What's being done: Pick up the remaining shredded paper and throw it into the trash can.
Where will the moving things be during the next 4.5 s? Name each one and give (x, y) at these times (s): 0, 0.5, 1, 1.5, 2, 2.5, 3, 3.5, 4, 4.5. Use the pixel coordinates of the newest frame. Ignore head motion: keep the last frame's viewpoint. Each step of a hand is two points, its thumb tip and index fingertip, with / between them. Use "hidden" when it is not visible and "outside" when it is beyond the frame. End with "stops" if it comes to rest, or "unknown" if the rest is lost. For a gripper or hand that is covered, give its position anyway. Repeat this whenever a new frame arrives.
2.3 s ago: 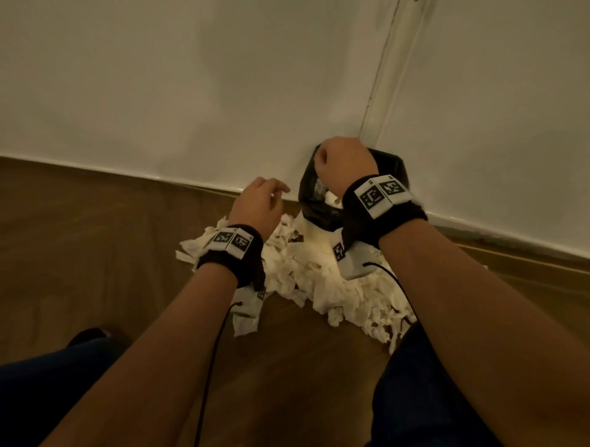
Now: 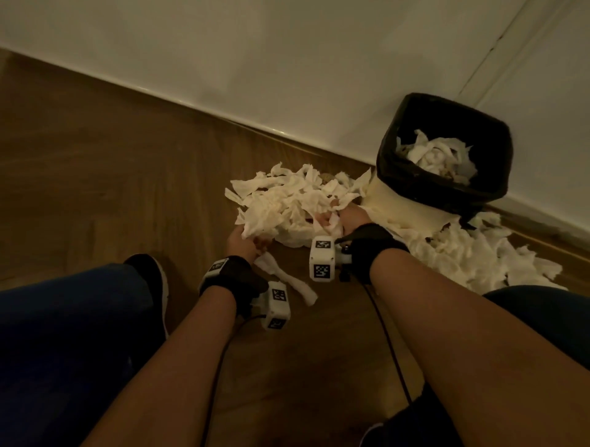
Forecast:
long white paper strip: (281, 275) (303, 159) (412, 98) (440, 80) (437, 122) outside (503, 68) (444, 117) hidden hidden
small white paper scrap: (332, 221) (386, 150) (477, 139) hidden hidden hidden hidden hidden hidden hidden
left hand: (252, 233)/(258, 228) (286, 158)/(290, 148) (387, 75)/(423, 50) (436, 32)/(476, 9) (437, 121)/(445, 116) outside (491, 21)/(530, 3) (428, 116)/(442, 97) (429, 159)/(420, 163) (432, 158)/(427, 158)
right hand: (333, 209)/(333, 205) (389, 119)/(376, 117) (498, 125)/(475, 104) (394, 141)/(396, 153) (461, 129)/(441, 108) (504, 124)/(494, 120) (509, 120)/(490, 116) (495, 130)/(491, 127) (418, 172)/(420, 168) (425, 172)/(439, 140)

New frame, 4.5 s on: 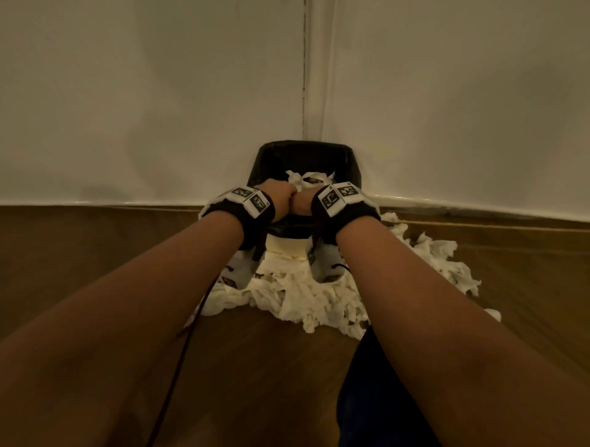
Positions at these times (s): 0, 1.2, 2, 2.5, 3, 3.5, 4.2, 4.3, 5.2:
handful of shredded white paper: hidden (180, 301) (160, 318) (147, 330) (149, 366) (189, 301) (273, 161) (287, 158) (293, 179)
left hand: (293, 198)/(294, 196) (176, 322)/(176, 307) unknown
right hand: (294, 210)/(301, 177) (208, 296)/(206, 281) (179, 344)/(165, 335) (178, 349)/(166, 342) (193, 318)/(197, 311) (192, 272)/(188, 268) (274, 145)/(266, 138) (295, 146)/(290, 139) (287, 185)/(293, 180)

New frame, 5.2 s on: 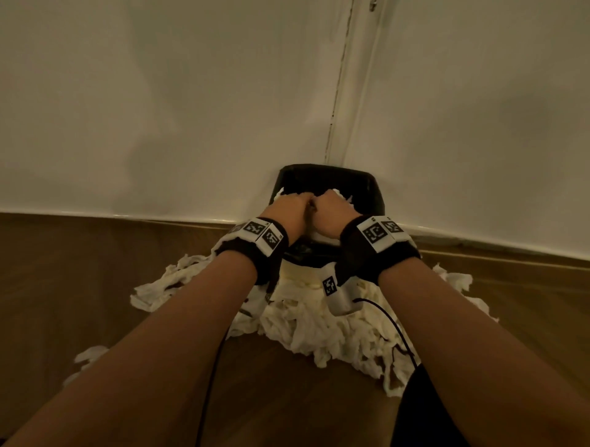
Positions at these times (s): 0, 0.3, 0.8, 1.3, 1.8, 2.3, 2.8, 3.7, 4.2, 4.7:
crumpled white paper scrap: (87, 361) (87, 361) (87, 361) (87, 361) (109, 372) (117, 375) (125, 344) (169, 237) (221, 193) (280, 152)
bunch of white paper strips: (161, 287) (161, 287) (161, 287) (161, 287) (161, 287) (155, 289) (159, 289) (196, 224) (286, 174) (348, 151)
left hand: (307, 212)/(312, 194) (291, 190)/(310, 174) (171, 274)/(186, 256) (110, 352)/(116, 326) (99, 383)/(102, 373) (102, 375)/(113, 364) (121, 347)/(118, 336) (182, 241)/(164, 244) (212, 212)/(220, 196) (288, 157)/(286, 152)
right hand: (309, 210)/(313, 205) (321, 188)/(320, 180) (216, 210)/(210, 207) (142, 295)/(137, 295) (160, 322)/(127, 311) (159, 318)/(144, 304) (151, 284)/(151, 276) (169, 221)/(189, 214) (285, 171)/(290, 148) (401, 117)/(380, 112)

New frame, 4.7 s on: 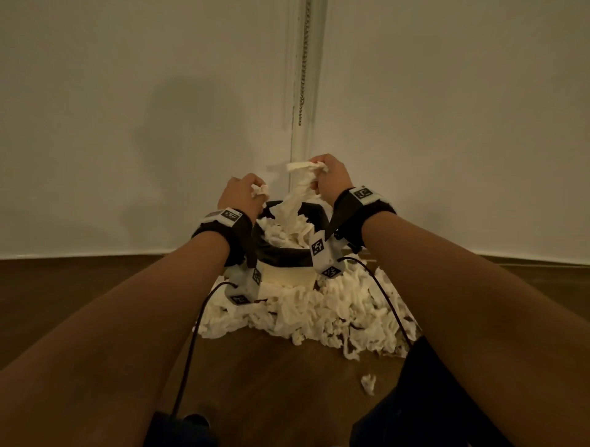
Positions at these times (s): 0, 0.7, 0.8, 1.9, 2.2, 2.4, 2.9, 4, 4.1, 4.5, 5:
crumpled white paper scrap: (259, 191) (278, 218) (281, 221) hidden hidden hidden hidden hidden hidden hidden hidden
bunch of white paper strips: (297, 189) (302, 214) (300, 220) (295, 223) hidden hidden hidden hidden hidden hidden hidden
left hand: (264, 193)/(263, 191) (280, 224)/(275, 223) (282, 225)/(277, 226) (282, 245)/(278, 241) (281, 225)/(283, 218) (277, 211)/(282, 209) (220, 236)/(227, 233) (230, 305)/(236, 295) (231, 308)/(236, 296) (236, 307)/(234, 289) (224, 312)/(227, 311)
right hand: (317, 171)/(309, 169) (313, 200)/(313, 202) (309, 207)/(312, 208) (288, 244)/(291, 230) (297, 222)/(301, 221) (300, 202)/(298, 209) (266, 233)/(261, 237) (272, 289)/(259, 296) (269, 294)/(256, 299) (253, 288)/(255, 284) (234, 279)/(229, 273)

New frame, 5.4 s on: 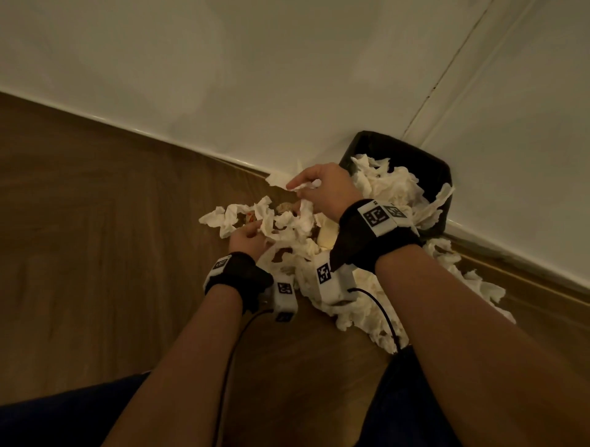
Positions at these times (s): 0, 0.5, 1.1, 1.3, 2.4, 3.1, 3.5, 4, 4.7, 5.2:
clump of shredded white paper: (269, 225) (283, 177) (395, 117) (414, 126) hidden hidden hidden hidden hidden hidden
torn white paper strips: (293, 184) (333, 139) (441, 111) (446, 127) hidden hidden hidden hidden hidden hidden
twisted white paper strip: (224, 218) (224, 218) (224, 218) (224, 218) (224, 218) (224, 218) (235, 208) (209, 207) (209, 214) (241, 183)
white paper shreds with brown scrap: hidden hidden hidden hidden hidden (260, 224) (260, 224) (248, 232) (265, 213) (317, 159)
left hand: (269, 231)/(267, 223) (272, 175)/(270, 160) (386, 107)/(390, 88) (406, 119)/(411, 102) (288, 138)/(303, 130) (223, 223)/(224, 209) (227, 233)/(231, 221) (198, 217)/(201, 216) (200, 214)/(214, 204) (222, 162)/(211, 146)
right hand: (299, 190)/(287, 186) (340, 145)/(332, 135) (447, 128)/(437, 117) (447, 139)/(440, 132) (408, 112)/(399, 123) (265, 197)/(260, 196) (260, 206)/(260, 210) (243, 219)/(243, 207) (256, 193)/(254, 190) (321, 145)/(327, 114)

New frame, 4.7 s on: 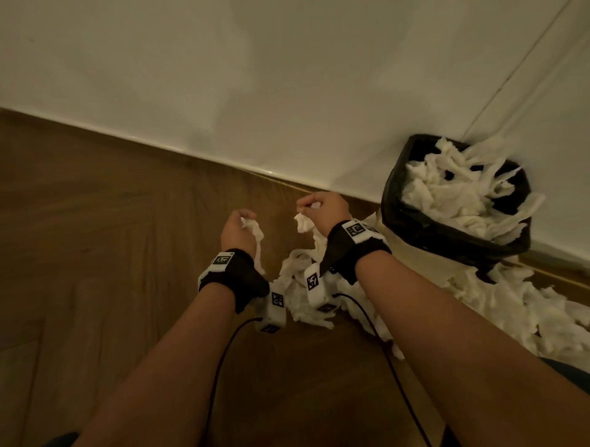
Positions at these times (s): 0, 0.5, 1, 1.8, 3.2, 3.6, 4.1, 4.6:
twisted white paper strip: (254, 233) (299, 202) (494, 103) (504, 185) hidden hidden hidden hidden
white paper shreds with brown scrap: (309, 229) (375, 169) (532, 136) (488, 197) hidden hidden hidden hidden
tangled white paper shreds: (299, 290) (299, 290) (299, 290) (299, 290) (299, 290) (299, 290) (304, 285) (286, 274)
left hand: (242, 232)/(256, 220) (269, 177)/(256, 161) (435, 118)/(426, 106) (471, 209)/(447, 215) (363, 199)/(380, 192) (314, 261)/(314, 252) (297, 310)/(296, 295) (253, 289)/(253, 287)
right hand: (300, 208)/(297, 205) (381, 154)/(385, 118) (551, 106)/(555, 91) (480, 207)/(472, 207) (453, 161)/(460, 178) (362, 197)/(360, 204) (335, 226)/(334, 231) (327, 233)/(327, 240)

